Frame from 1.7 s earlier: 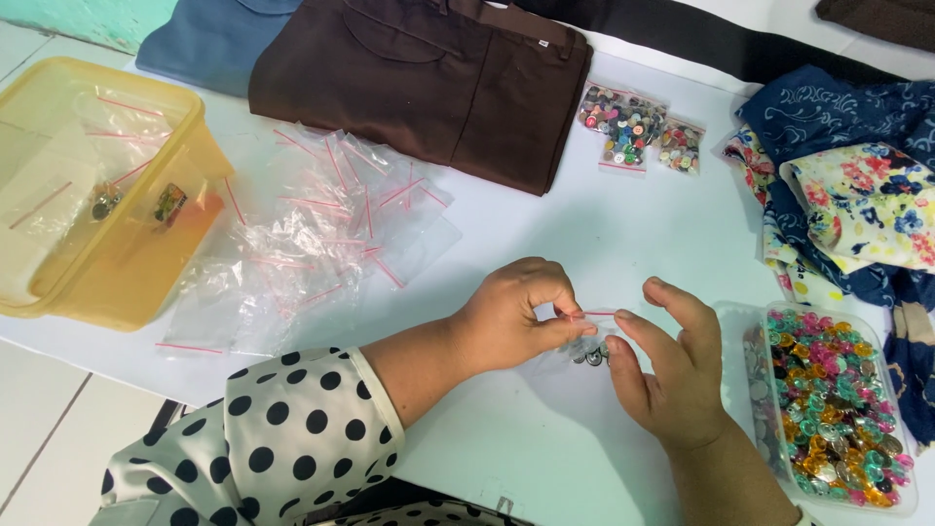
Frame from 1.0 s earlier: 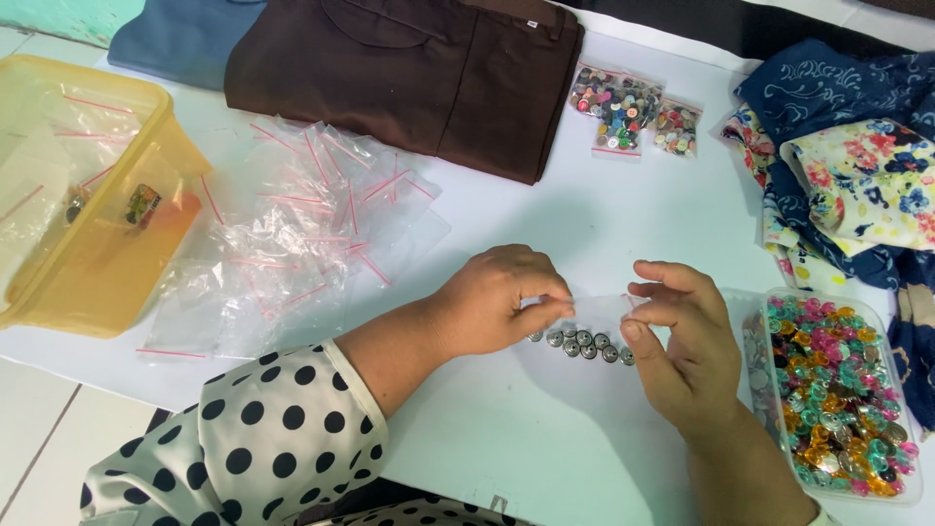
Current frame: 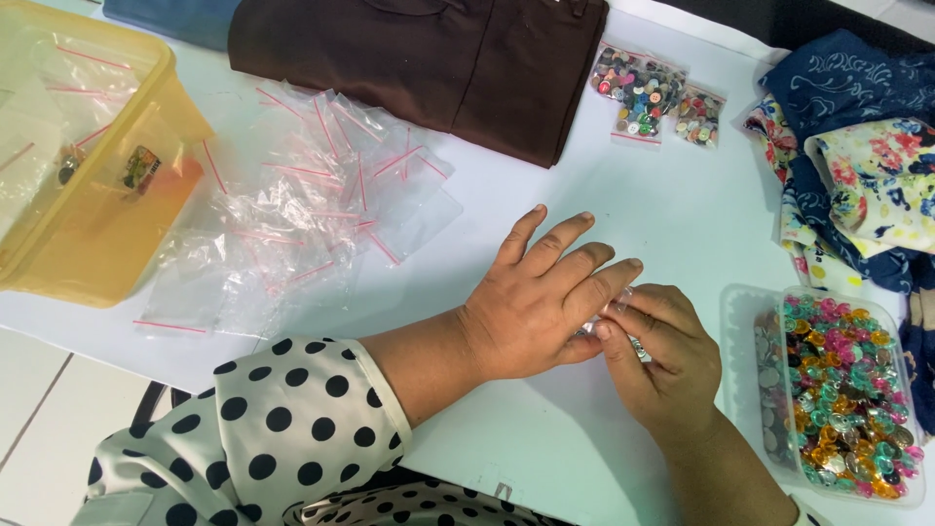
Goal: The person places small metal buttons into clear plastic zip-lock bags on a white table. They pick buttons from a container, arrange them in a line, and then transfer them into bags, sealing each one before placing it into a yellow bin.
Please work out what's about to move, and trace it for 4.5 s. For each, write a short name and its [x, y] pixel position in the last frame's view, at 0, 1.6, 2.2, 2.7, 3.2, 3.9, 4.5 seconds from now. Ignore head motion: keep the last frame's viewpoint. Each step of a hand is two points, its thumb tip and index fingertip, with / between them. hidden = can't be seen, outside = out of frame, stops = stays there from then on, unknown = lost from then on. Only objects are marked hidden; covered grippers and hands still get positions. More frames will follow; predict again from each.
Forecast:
small clear zip-lock bag: [602, 319] [580, 292] [583, 307] [580, 315] [579, 322] [578, 328] [574, 277]
small metal button: hidden [633, 343] [630, 355] [628, 363] [628, 359] [632, 335] hidden
left hand: [619, 324]/[634, 265] [598, 330]/[604, 252] [595, 344]/[610, 269] [591, 356]/[614, 283] [587, 360]/[614, 284] [587, 366]/[616, 293] [595, 321]/[603, 243]
right hand: [611, 320]/[605, 307] [763, 403]/[743, 376] [639, 369]/[613, 351] [637, 366]/[621, 366] [636, 362]/[621, 360] [644, 347]/[635, 336] [646, 361]/[634, 346]

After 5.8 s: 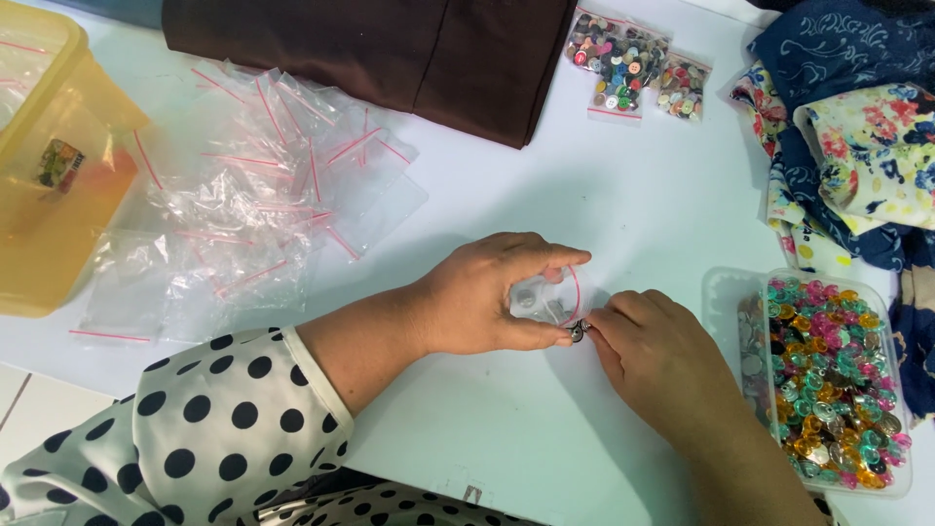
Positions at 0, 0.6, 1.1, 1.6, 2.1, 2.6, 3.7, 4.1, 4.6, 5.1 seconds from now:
small clear zip-lock bag: [545, 297] [552, 317] [545, 298] [546, 303] [541, 287] [540, 295] [544, 293] [547, 295] [539, 275] [552, 320]
left hand: [563, 344]/[581, 259] [565, 366]/[594, 284] [561, 343]/[581, 261] [560, 352]/[585, 272] [559, 335]/[578, 255] [555, 338]/[578, 262] [558, 344]/[582, 265] [564, 341]/[587, 262] [558, 320]/[572, 243] [563, 364]/[593, 293]
right hand: [593, 333]/[590, 323] [619, 338]/[619, 317] [577, 350]/[572, 338] [616, 334]/[607, 328] [600, 327]/[589, 303] [599, 316]/[593, 307] [606, 338]/[603, 327] [610, 321]/[599, 299] [570, 317]/[566, 316] [620, 335]/[609, 337]

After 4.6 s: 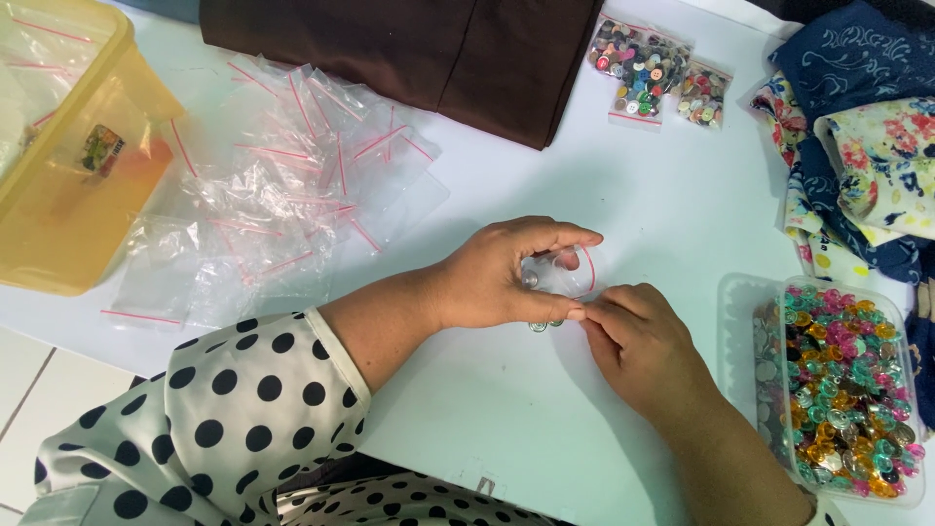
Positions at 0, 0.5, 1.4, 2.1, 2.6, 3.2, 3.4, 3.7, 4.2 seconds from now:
small clear zip-lock bag: [560, 272] [570, 317] [559, 272] [551, 235] [553, 252] [552, 217] [559, 248] [556, 253] [578, 315]
small metal button: hidden hidden hidden [534, 323] [571, 314] hidden hidden hidden hidden
small metal button: hidden hidden hidden [540, 300] [540, 300] [540, 300] [553, 299] [574, 297] [615, 293]
left hand: [578, 316]/[594, 241] [580, 360]/[612, 291] [579, 319]/[595, 242] [573, 275]/[581, 200] [577, 302]/[593, 219] [568, 261]/[570, 179] [581, 291]/[587, 205] [579, 297]/[585, 215] [591, 359]/[615, 286]
right hand: [587, 316]/[582, 315] [640, 333]/[629, 334] [612, 318]/[615, 310] [567, 332]/[558, 312] [588, 320]/[589, 310] [587, 309]/[580, 288] [548, 305]/[551, 302] [559, 300]/[564, 304] [617, 323]/[619, 300]

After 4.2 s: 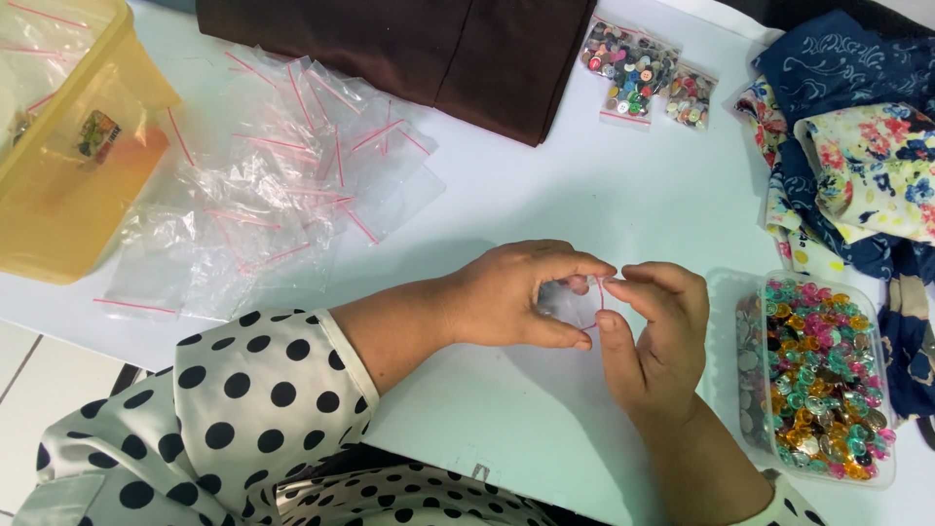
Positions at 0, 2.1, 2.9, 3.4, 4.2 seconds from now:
small clear zip-lock bag: [571, 301] [548, 244] [566, 242] [576, 248] [587, 261]
left hand: [584, 343]/[607, 273] [571, 267]/[570, 215] [567, 283]/[573, 245] [569, 289]/[576, 258] [558, 292]/[574, 247]
right hand: [609, 308]/[611, 286] [575, 387]/[616, 341] [586, 288]/[602, 268] [585, 284]/[602, 261] [595, 275]/[602, 261]

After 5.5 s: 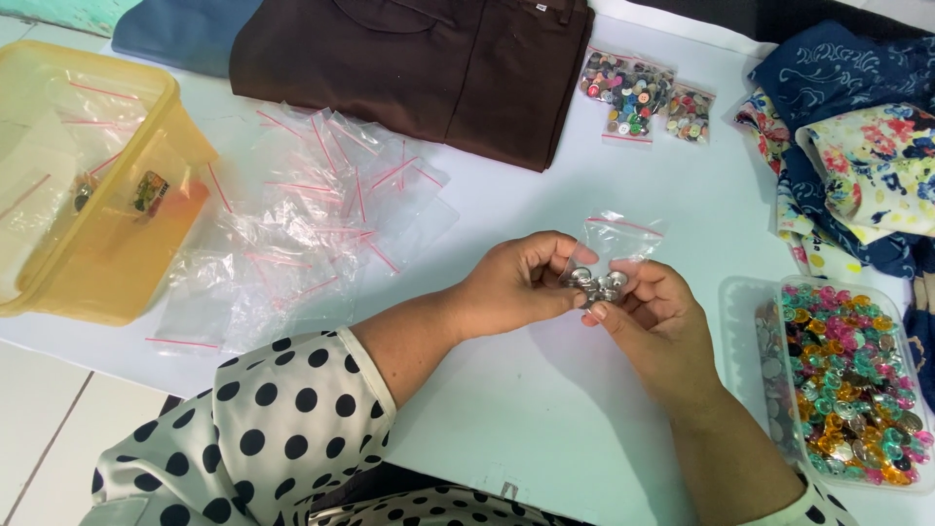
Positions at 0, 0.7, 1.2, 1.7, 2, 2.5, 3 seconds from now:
small clear zip-lock bag: [614, 259] [602, 267] [592, 283] [593, 265] [587, 261] [582, 264] [595, 269]
left hand: [581, 298]/[595, 266] [584, 295]/[586, 275] [584, 297]/[586, 278] [576, 274]/[593, 255] [576, 297]/[588, 249] [588, 288]/[601, 272] [587, 304]/[601, 270]
right hand: [594, 312]/[609, 268] [605, 300]/[615, 270] [593, 313]/[611, 277] [603, 302]/[615, 267] [601, 316]/[619, 271] [605, 305]/[624, 265] [618, 296]/[623, 270]

